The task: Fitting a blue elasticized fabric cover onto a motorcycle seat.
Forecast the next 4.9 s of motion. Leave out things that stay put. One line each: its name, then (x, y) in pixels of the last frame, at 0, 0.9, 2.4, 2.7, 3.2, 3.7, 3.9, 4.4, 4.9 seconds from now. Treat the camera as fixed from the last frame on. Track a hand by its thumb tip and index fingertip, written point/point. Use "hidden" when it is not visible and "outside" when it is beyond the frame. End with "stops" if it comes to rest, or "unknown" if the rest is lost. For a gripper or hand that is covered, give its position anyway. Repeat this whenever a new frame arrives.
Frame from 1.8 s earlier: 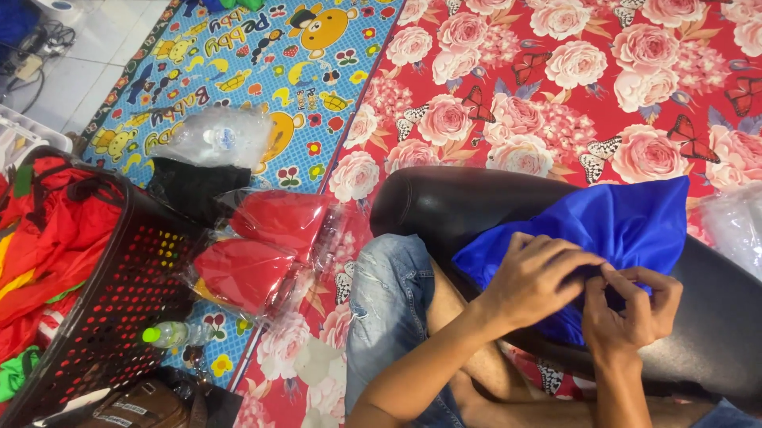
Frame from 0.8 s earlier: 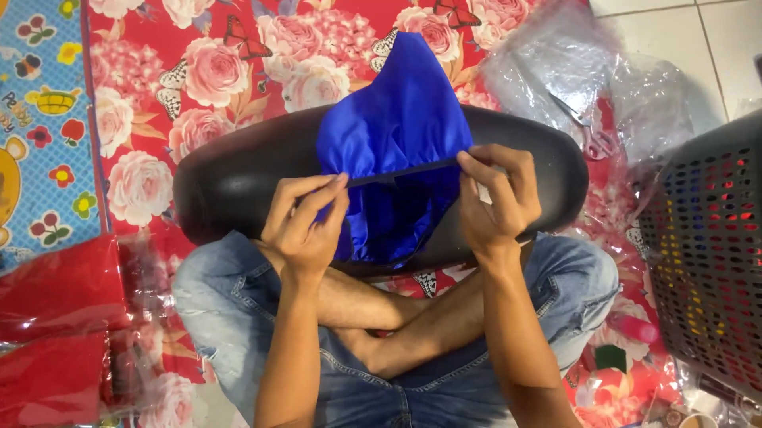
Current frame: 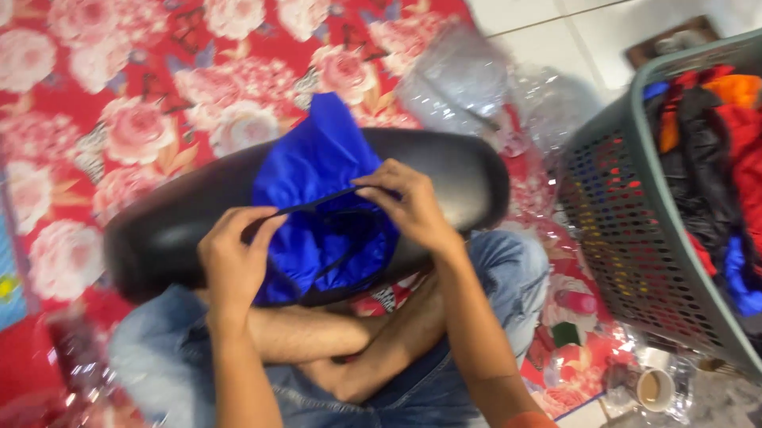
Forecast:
blue elasticized seat cover: (324, 196) (318, 205) (314, 199) (307, 203) (304, 207) (311, 202) (311, 202) (302, 199) (293, 204)
left hand: (282, 215)/(275, 214) (268, 227)/(274, 234) (242, 226)/(245, 223) (231, 233)/(234, 234) (255, 220)/(260, 211) (235, 220)/(249, 231) (230, 219)/(245, 230) (228, 225)/(241, 216) (277, 219)/(283, 217)
right hand: (362, 189)/(355, 185) (371, 176)/(368, 193) (401, 173)/(405, 180) (427, 158)/(426, 168) (364, 206)/(363, 192) (403, 157)/(405, 184) (403, 157)/(406, 183) (372, 170)/(375, 177) (339, 196)/(343, 203)

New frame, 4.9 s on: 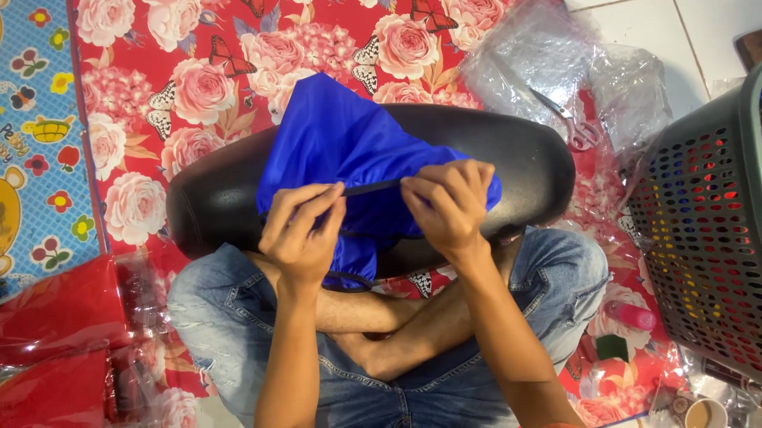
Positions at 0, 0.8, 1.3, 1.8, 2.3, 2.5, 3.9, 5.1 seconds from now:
blue elasticized seat cover: (355, 172) (347, 186) (349, 183) (349, 185) (344, 181) (348, 181) (342, 182) (343, 177)
left hand: (337, 186)/(344, 184) (268, 186)/(278, 191) (334, 200)/(337, 196) (296, 187)/(307, 204) (283, 185)/(305, 185) (346, 214)/(330, 186) (324, 187)/(325, 182) (339, 199)/(344, 194)
right hand: (401, 171)/(403, 179) (462, 154)/(464, 173) (408, 178)/(412, 171) (439, 158)/(441, 191) (425, 159)/(427, 158) (418, 165)/(424, 172) (418, 162)/(417, 166) (404, 185)/(400, 178)

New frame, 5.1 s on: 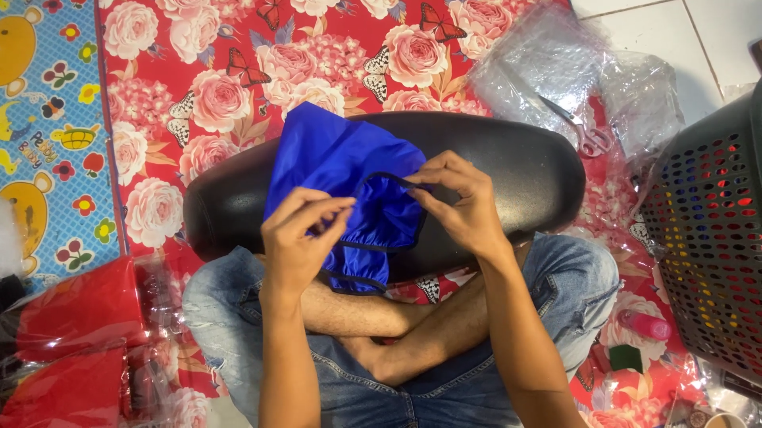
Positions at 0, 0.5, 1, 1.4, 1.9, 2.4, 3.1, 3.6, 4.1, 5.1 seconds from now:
left hand: (348, 206)/(352, 200) (397, 238)/(359, 201) (313, 197)/(318, 201) (284, 195)/(291, 201) (279, 190)/(283, 198) (294, 187)/(294, 186) (312, 196)/(319, 213) (302, 194)/(312, 213) (334, 206)/(338, 204) (366, 211)/(369, 217)
right hand: (410, 192)/(407, 185) (406, 183)/(402, 192) (389, 189)/(386, 195) (443, 169)/(444, 184) (479, 148)/(480, 160) (461, 155)/(463, 160) (436, 173)/(437, 198) (456, 165)/(453, 189) (433, 183)/(429, 188) (403, 206)/(402, 223)

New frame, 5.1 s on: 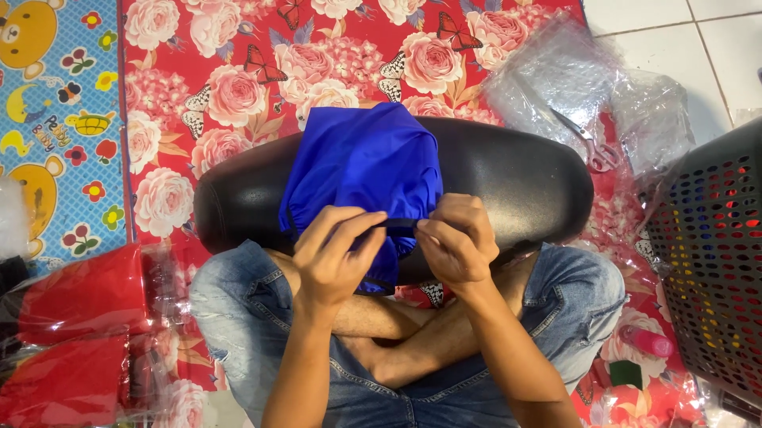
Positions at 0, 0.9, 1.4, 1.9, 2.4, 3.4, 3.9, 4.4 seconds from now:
blue elasticized seat cover: (367, 184) (389, 201) (396, 208) (386, 209) (390, 204) (363, 202) (414, 195) (412, 201)
left hand: (385, 208)/(388, 214) (296, 184)/(295, 191) (354, 199)/(356, 187) (326, 186)/(334, 201) (335, 183)/(345, 174) (290, 198)/(292, 197) (308, 191)/(312, 198) (344, 193)/(345, 198)
right hand: (422, 206)/(419, 222) (484, 155)/(477, 166) (426, 184)/(428, 179) (444, 171)/(442, 199) (424, 183)/(420, 175) (411, 189)/(407, 200) (498, 149)/(496, 160) (433, 191)/(433, 189)

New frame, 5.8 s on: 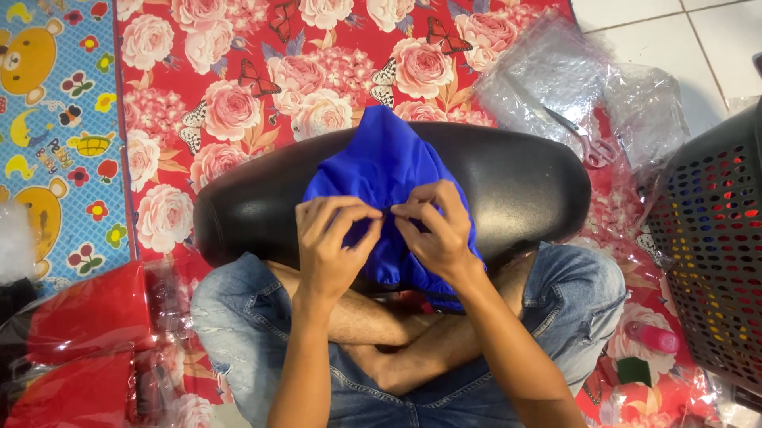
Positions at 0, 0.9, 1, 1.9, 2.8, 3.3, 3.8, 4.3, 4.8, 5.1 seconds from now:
blue elasticized seat cover: (389, 196) (378, 200) (374, 200) (373, 206) (392, 205) stops
left hand: (380, 213)/(381, 214) (323, 198)/(328, 195) (312, 196)/(317, 195) (306, 200)/(309, 199) (323, 201)/(330, 201) (311, 199)/(315, 196) (317, 199)/(321, 195) (310, 195)/(315, 193) (338, 204)/(345, 212) (325, 198)/(338, 216)
right hand: (403, 201)/(394, 207) (378, 206)/(378, 212) (388, 198)/(387, 201) (393, 225)/(406, 198) (457, 211)/(430, 160) (389, 221)/(386, 201) (414, 187)/(410, 183) (458, 163)/(445, 166) (428, 184)/(421, 195) (437, 178)/(429, 197)

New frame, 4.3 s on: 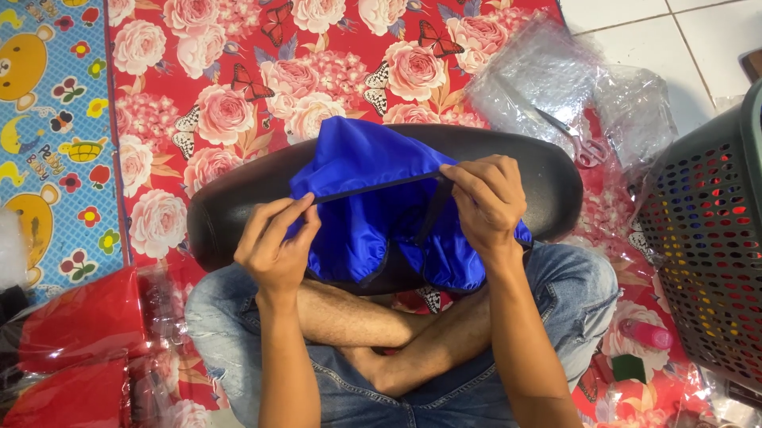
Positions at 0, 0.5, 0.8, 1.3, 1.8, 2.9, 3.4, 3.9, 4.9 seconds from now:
left hand: (306, 197)/(311, 195) (335, 206)/(341, 214) (321, 201)/(334, 218) (322, 201)/(332, 198) (375, 225)/(375, 187) (330, 198)/(338, 206) (308, 200)/(315, 205) (341, 217)/(359, 207) (339, 209)/(342, 225)
right hand: (452, 164)/(440, 167) (424, 186)/(416, 196) (432, 180)/(424, 198) (417, 193)/(414, 190) (401, 189)/(399, 197) (450, 160)/(444, 167) (460, 159)/(457, 163) (426, 190)/(424, 197) (436, 182)/(439, 207)

